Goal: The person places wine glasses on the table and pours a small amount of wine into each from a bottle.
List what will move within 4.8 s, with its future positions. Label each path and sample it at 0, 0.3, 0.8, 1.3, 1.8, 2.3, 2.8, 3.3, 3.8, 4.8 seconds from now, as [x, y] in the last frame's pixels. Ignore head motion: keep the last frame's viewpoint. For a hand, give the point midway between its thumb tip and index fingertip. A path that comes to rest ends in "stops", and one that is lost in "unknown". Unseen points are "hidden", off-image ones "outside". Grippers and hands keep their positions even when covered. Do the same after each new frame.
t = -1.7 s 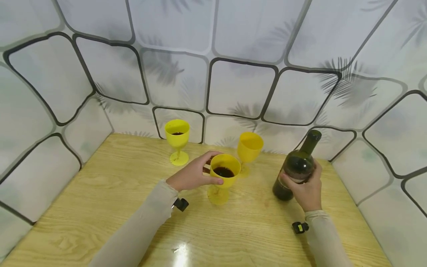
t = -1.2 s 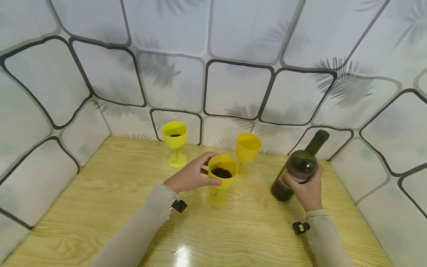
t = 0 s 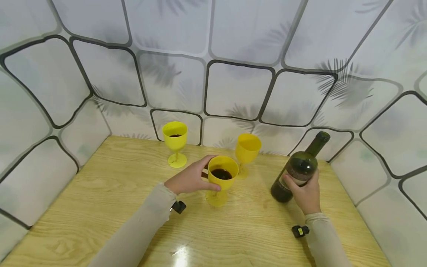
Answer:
golden yellow plastic goblet: [222, 180] [221, 179] [222, 173] [219, 166] [216, 158] [214, 152] [214, 148] stops
left hand: [223, 172] [222, 172] [221, 166] [218, 158] [214, 149] [213, 144] [212, 141] [212, 140] [210, 143] [242, 153]

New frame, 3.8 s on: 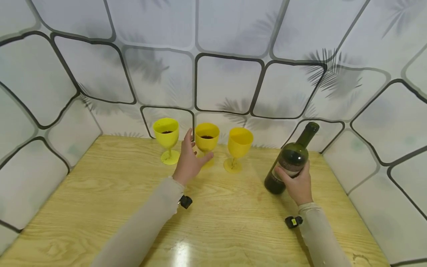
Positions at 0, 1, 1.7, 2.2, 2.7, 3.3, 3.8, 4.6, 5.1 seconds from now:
golden yellow plastic goblet: [239, 149] [239, 149] [239, 148] [242, 156] [223, 167] [210, 171] stops
dark green wine bottle: [292, 159] [291, 159] [291, 159] [288, 162] [286, 164] [278, 167] [273, 168] [288, 159] [278, 161]
left hand: [202, 139] [234, 147] [237, 143] [240, 152] [222, 161] [210, 164] stops
right hand: [286, 160] [286, 159] [285, 160] [280, 165] [278, 167] [271, 170] [266, 173] [281, 160] [272, 162]

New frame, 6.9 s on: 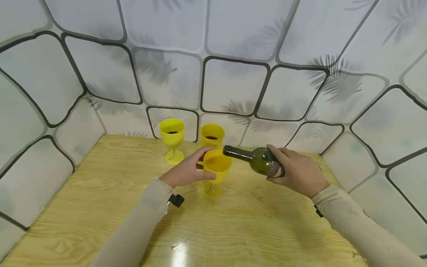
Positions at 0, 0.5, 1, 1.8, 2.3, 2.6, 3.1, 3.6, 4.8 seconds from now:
dark green wine bottle: [270, 162] [271, 162] [272, 161] [272, 160] [273, 159] [274, 157] [275, 155] [276, 154] [275, 151]
right hand: [268, 163] [267, 162] [267, 160] [267, 161] [267, 159] [268, 158] [268, 157] [267, 156] [266, 152]

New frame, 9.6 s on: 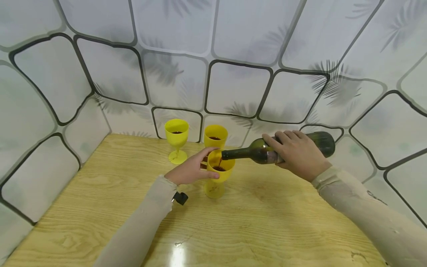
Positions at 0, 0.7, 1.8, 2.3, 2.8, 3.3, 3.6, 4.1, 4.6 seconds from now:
dark green wine bottle: [278, 149] [279, 147] [279, 143] [279, 142] [279, 141] [280, 139] [280, 138] stops
right hand: [269, 152] [269, 149] [270, 147] [270, 146] [270, 144] [270, 142] [269, 140] stops

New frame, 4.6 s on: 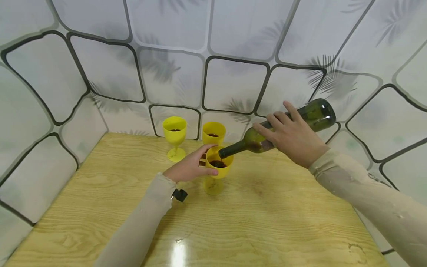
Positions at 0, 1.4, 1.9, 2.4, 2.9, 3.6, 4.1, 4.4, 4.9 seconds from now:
dark green wine bottle: [277, 131] [275, 132] [274, 139] [271, 147] [267, 153] [271, 147] [281, 148] [286, 151] [293, 152]
right hand: [267, 133] [266, 134] [263, 141] [262, 149] [263, 154] [269, 148] [278, 148] [281, 151] [287, 152]

